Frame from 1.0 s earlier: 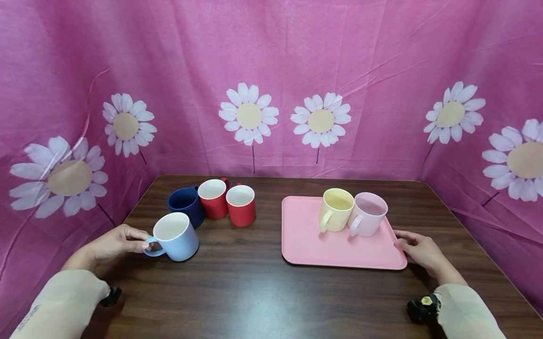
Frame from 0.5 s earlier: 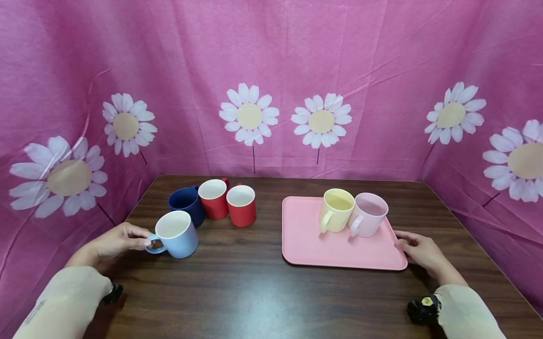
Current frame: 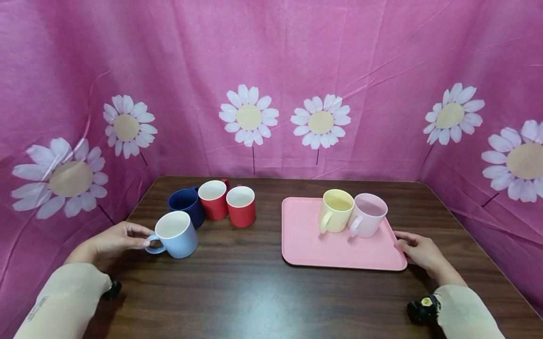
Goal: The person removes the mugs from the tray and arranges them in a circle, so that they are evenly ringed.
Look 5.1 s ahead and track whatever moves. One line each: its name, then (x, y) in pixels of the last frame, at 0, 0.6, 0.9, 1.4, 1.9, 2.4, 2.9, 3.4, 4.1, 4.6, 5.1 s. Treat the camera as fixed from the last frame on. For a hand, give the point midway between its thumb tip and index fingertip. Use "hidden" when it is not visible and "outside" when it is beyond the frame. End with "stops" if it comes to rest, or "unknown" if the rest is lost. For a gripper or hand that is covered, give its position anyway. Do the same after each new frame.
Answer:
yellow mug: (337, 211) (337, 211) (337, 211) (337, 211) (337, 211) (337, 211) (337, 211) (337, 210) (331, 217) (317, 228) (286, 232)
left hand: (153, 244) (154, 206) (171, 184) (222, 168) (273, 177) (305, 198) (328, 213) (336, 219) (322, 225) (301, 230) (268, 236)

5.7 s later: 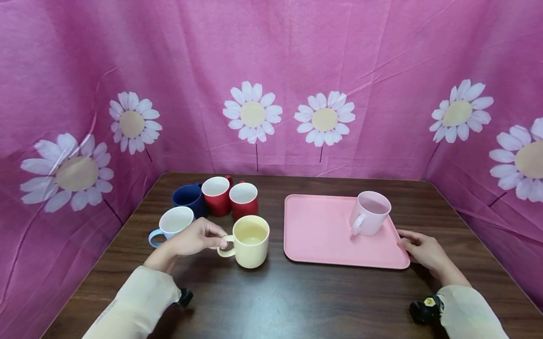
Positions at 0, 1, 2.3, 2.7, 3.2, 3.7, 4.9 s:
yellow mug: (251, 241) (213, 248) (206, 242) stops
left hand: (232, 247) (192, 260) (174, 245) (174, 211) (203, 175) (254, 163) (346, 204)

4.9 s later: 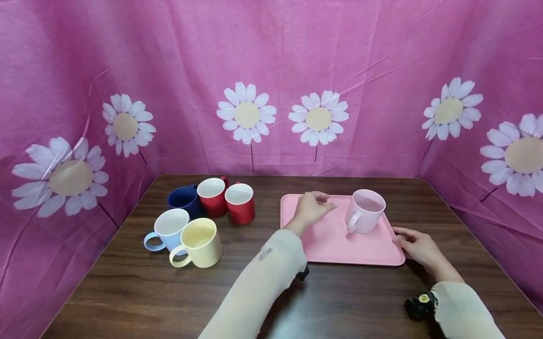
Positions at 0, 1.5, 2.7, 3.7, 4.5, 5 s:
pink mug: (367, 211) (365, 213) (333, 227) (284, 234) (253, 228) (241, 227)
left hand: (341, 202) (360, 222) (318, 230) (270, 245) (250, 248) (244, 249)

